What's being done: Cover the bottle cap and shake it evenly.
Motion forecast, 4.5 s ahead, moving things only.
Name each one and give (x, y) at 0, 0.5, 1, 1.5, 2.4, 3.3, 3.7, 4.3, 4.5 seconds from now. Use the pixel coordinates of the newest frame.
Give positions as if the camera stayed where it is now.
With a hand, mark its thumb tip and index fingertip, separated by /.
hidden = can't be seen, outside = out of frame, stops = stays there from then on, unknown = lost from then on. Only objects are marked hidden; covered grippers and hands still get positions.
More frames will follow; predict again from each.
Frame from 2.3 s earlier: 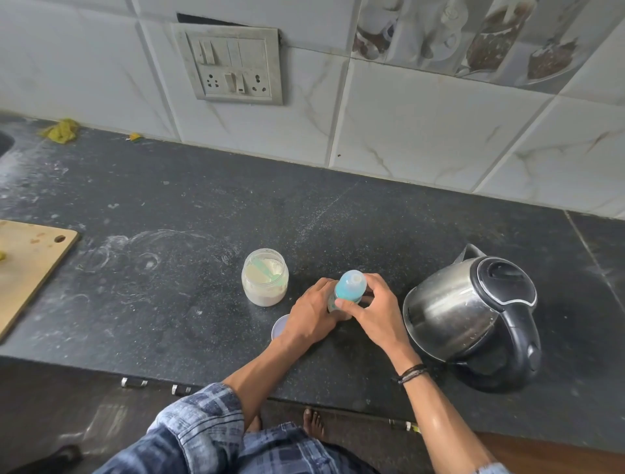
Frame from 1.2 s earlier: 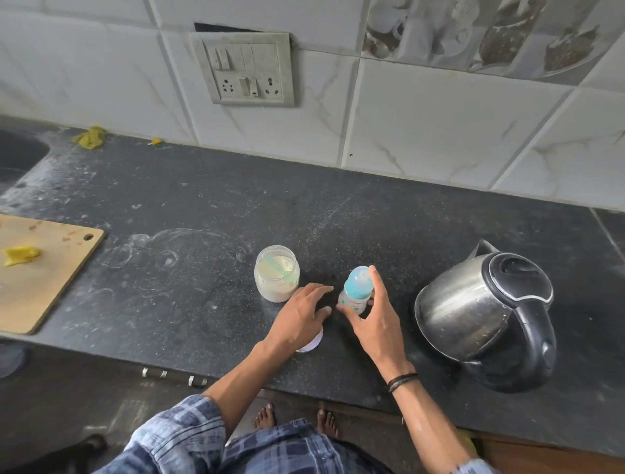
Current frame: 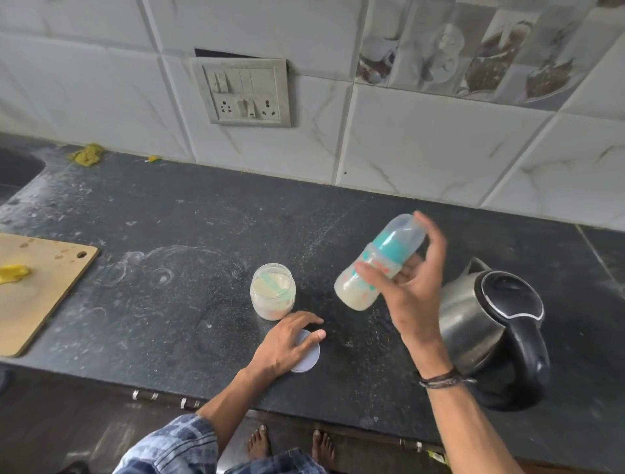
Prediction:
baby bottle with teal collar and clear cap: (380, 262) (384, 261) (410, 252) (433, 246) (372, 265) (358, 291) (353, 295) (384, 256) (380, 252)
right hand: (362, 263)/(421, 215) (376, 256)/(432, 218) (394, 241)/(448, 221) (415, 236)/(466, 225) (368, 255)/(414, 227) (342, 296)/(370, 259) (331, 312)/(362, 271) (372, 250)/(420, 226) (379, 238)/(421, 224)

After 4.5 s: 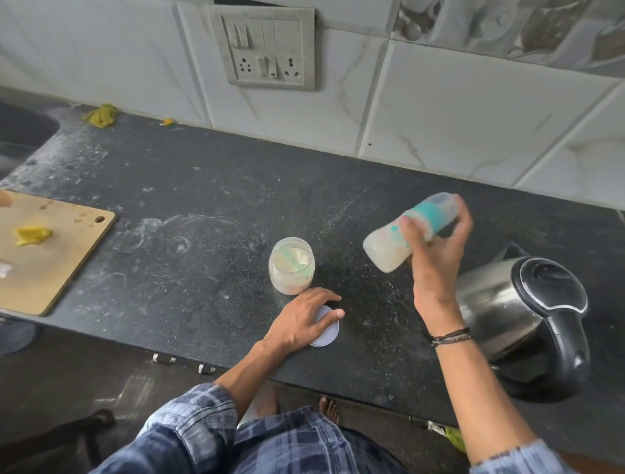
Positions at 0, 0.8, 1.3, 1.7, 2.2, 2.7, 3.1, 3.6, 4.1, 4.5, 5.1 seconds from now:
baby bottle with teal collar and clear cap: (410, 232) (416, 231) (442, 218) (490, 213) (468, 221) (453, 222) (492, 220) (494, 220) (464, 226) (498, 219) (460, 221)
right hand: (411, 216)/(458, 203) (416, 216)/(462, 202) (449, 198)/(497, 190) (490, 194)/(541, 200) (472, 203)/(510, 205) (460, 203)/(504, 199) (497, 201)/(533, 203) (497, 200)/(540, 200) (470, 205)/(512, 200) (501, 200)/(540, 204) (475, 202)/(509, 196)

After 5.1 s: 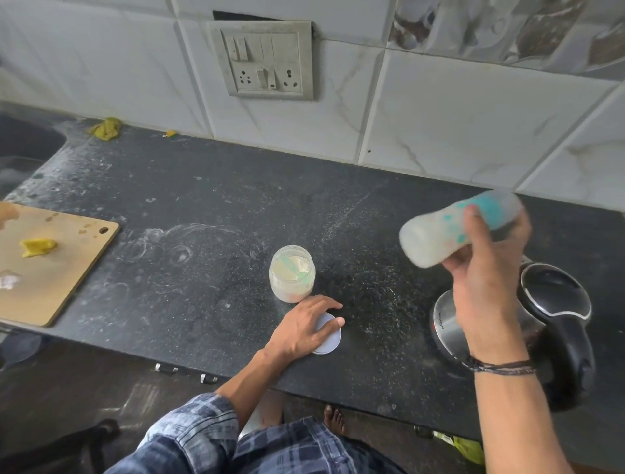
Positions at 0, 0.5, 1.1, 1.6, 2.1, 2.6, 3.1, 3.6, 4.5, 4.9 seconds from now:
baby bottle with teal collar and clear cap: (459, 228) (465, 227) (435, 233) (448, 233) (493, 225) (493, 228) (459, 241) (487, 242) (476, 230) (476, 236)
right hand: (473, 209)/(507, 202) (465, 210)/(510, 204) (441, 214)/(488, 198) (455, 211)/(499, 202) (504, 203)/(537, 206) (508, 204)/(546, 200) (474, 219)/(520, 197) (490, 220)/(541, 213) (486, 203)/(544, 202) (487, 211)/(549, 196)

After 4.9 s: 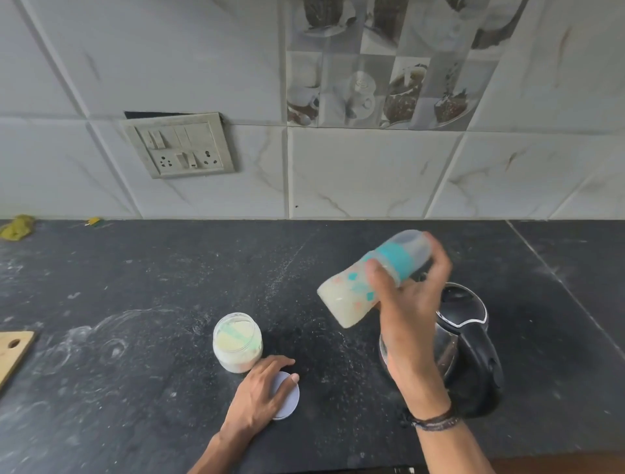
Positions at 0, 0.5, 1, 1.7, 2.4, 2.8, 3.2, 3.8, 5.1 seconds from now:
baby bottle with teal collar and clear cap: (374, 278) (391, 266) (405, 271) (385, 277) (383, 283) (405, 277) (405, 274) (414, 271) (383, 283)
right hand: (373, 257)/(417, 235) (386, 247)/(432, 235) (401, 252)/(441, 244) (375, 263)/(423, 245) (382, 265)/(426, 246) (401, 261)/(444, 249) (399, 256)/(441, 246) (405, 255)/(449, 248) (384, 264)/(426, 247)

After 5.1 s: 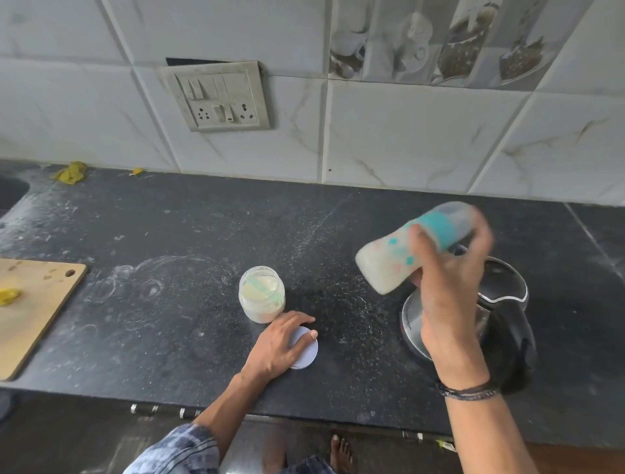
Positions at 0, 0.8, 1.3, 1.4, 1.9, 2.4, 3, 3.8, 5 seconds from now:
baby bottle with teal collar and clear cap: (415, 246) (458, 241) (404, 251) (444, 239) (410, 253) (456, 238) (440, 243) (392, 249) (392, 249)
right hand: (419, 225)/(470, 211) (462, 222)/(507, 224) (400, 231)/(450, 209) (445, 216)/(492, 208) (413, 231)/(460, 210) (462, 221)/(496, 226) (437, 225)/(484, 221) (378, 239)/(444, 196) (385, 234)/(448, 198)

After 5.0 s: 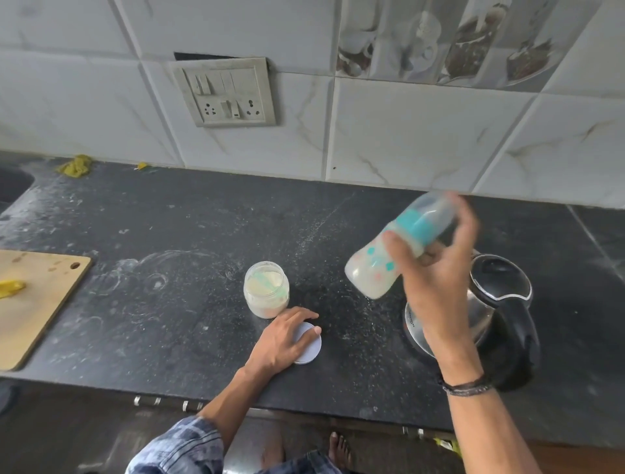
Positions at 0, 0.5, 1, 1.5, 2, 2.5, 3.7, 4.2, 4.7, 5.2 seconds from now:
baby bottle with teal collar and clear cap: (400, 244) (420, 240) (379, 259) (437, 242) (399, 256) (401, 253) (394, 247) (391, 253) (372, 276) (360, 303)
right hand: (395, 230)/(457, 195) (407, 228)/(470, 207) (370, 245)/(428, 202) (422, 231)/(491, 211) (393, 238)/(451, 209) (396, 240)/(454, 216) (387, 243)/(450, 201) (383, 252)/(443, 206) (352, 283)/(390, 234) (344, 313)/(369, 271)

